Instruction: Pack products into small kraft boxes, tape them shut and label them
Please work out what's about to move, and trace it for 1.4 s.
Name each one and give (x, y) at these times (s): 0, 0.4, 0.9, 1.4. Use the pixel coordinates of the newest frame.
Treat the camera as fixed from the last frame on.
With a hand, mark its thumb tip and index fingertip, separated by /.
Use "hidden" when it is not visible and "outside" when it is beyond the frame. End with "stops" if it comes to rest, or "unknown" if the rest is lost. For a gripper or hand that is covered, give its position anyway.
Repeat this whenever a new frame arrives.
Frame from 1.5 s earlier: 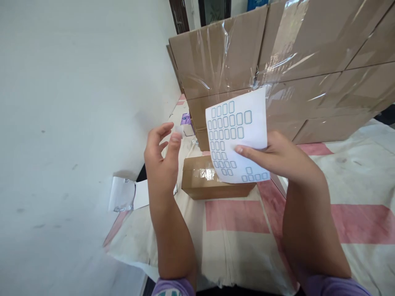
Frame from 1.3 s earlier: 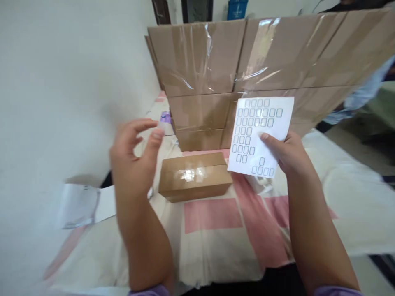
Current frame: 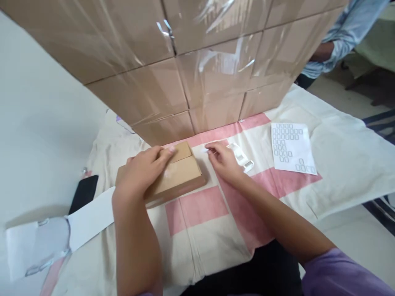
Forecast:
small white label sticker: (206, 150) (201, 162) (201, 168) (200, 171)
right hand: (209, 153)/(205, 150) (205, 162)/(202, 164) (205, 168)/(203, 171) (203, 170)/(201, 171)

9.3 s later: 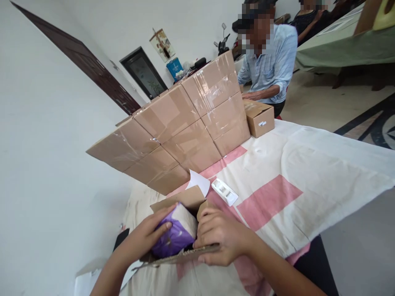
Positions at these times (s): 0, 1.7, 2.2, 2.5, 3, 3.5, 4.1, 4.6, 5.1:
small oblong kraft box: (180, 230) (179, 232) (175, 239) (176, 240) (174, 243) (160, 242) stops
purple tissue pack: (175, 233) (184, 244) (176, 229) (177, 228) hidden hidden hidden hidden hidden
left hand: (170, 221)/(176, 205) (166, 239)/(174, 236) unknown
right hand: (197, 268)/(195, 255) (193, 274)/(194, 246) (201, 228)/(194, 192) (199, 230)/(196, 194) (200, 221)/(194, 211) (192, 216)/(187, 215) (233, 182)/(231, 188) (227, 180)/(229, 187) (221, 183)/(225, 193)

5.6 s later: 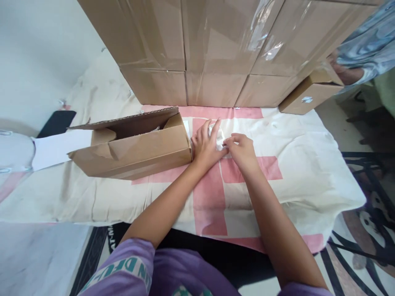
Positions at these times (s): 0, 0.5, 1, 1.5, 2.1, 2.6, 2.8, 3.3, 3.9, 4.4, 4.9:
small oblong kraft box: (133, 146) (133, 146) (133, 146) (133, 146) (133, 146) (133, 146) (133, 146) (133, 146) (133, 146) (133, 146) (131, 155)
strip of clear tape: hidden hidden hidden hidden hidden hidden (232, 160) (221, 152) (229, 149) (56, 176) (101, 148)
left hand: (228, 145)/(218, 120) (227, 142)/(217, 120) (226, 141)/(216, 120) (225, 146)/(215, 120) (223, 148)/(215, 124) (225, 149)/(219, 128) (226, 147)/(218, 127) (216, 141)/(217, 134) (236, 159)/(237, 158) (49, 181)/(57, 175) (92, 154)/(102, 154)

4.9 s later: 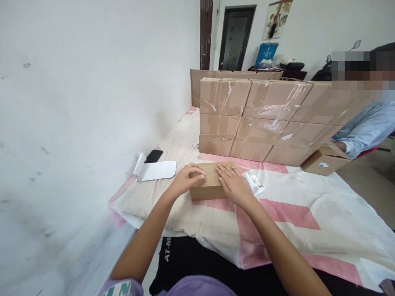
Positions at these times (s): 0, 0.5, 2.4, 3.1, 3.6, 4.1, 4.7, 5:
white sheet of label stickers: (219, 172) (219, 172) (219, 172) (219, 172) (219, 172) (214, 172) (211, 176) (225, 164)
small oblong kraft box: (211, 181) (215, 181) (212, 178) (199, 192) (179, 189) (202, 178) (196, 186) (201, 175)
strip of clear tape: (206, 174) (219, 170) hidden hidden hidden hidden hidden hidden
left hand: (204, 176)/(204, 177) (219, 168)/(219, 169) (230, 176)/(226, 168) (216, 186)/(222, 182) (194, 180)/(199, 176) (216, 168)/(220, 166) (204, 177)/(208, 177) (220, 166)/(216, 163)
right hand: (220, 178)/(215, 169) (222, 177)/(228, 164) (308, 258)/(305, 243) unknown

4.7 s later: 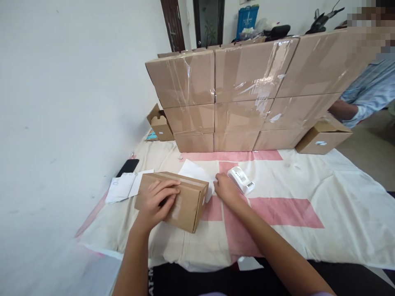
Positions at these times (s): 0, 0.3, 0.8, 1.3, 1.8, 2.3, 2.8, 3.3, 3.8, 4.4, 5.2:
white sheet of label stickers: (197, 177) (209, 164) (246, 173) (267, 193) (267, 201) (273, 207) (281, 207) (265, 214) (260, 204) (255, 196) (262, 214)
small oblong kraft box: (173, 200) (179, 183) (175, 182) stops
left hand: (173, 193)/(179, 192) (193, 174)/(192, 168) (243, 179)/(236, 169) (254, 197)/(238, 167) (250, 194)/(252, 187) (255, 198)/(255, 199) (252, 197)/(249, 205) (245, 190)/(246, 194) (232, 176)/(241, 182) (249, 191)/(245, 179) (247, 197)/(257, 192)
right hand: (218, 181)/(218, 184) (240, 181)/(238, 182) (274, 187)/(277, 176) (264, 187)/(266, 189) (263, 192)/(259, 183) (261, 193)/(259, 196) (275, 187)/(275, 193) (283, 183)/(262, 190) (262, 189)/(263, 191) (257, 189)/(260, 198) (261, 184)/(261, 198)

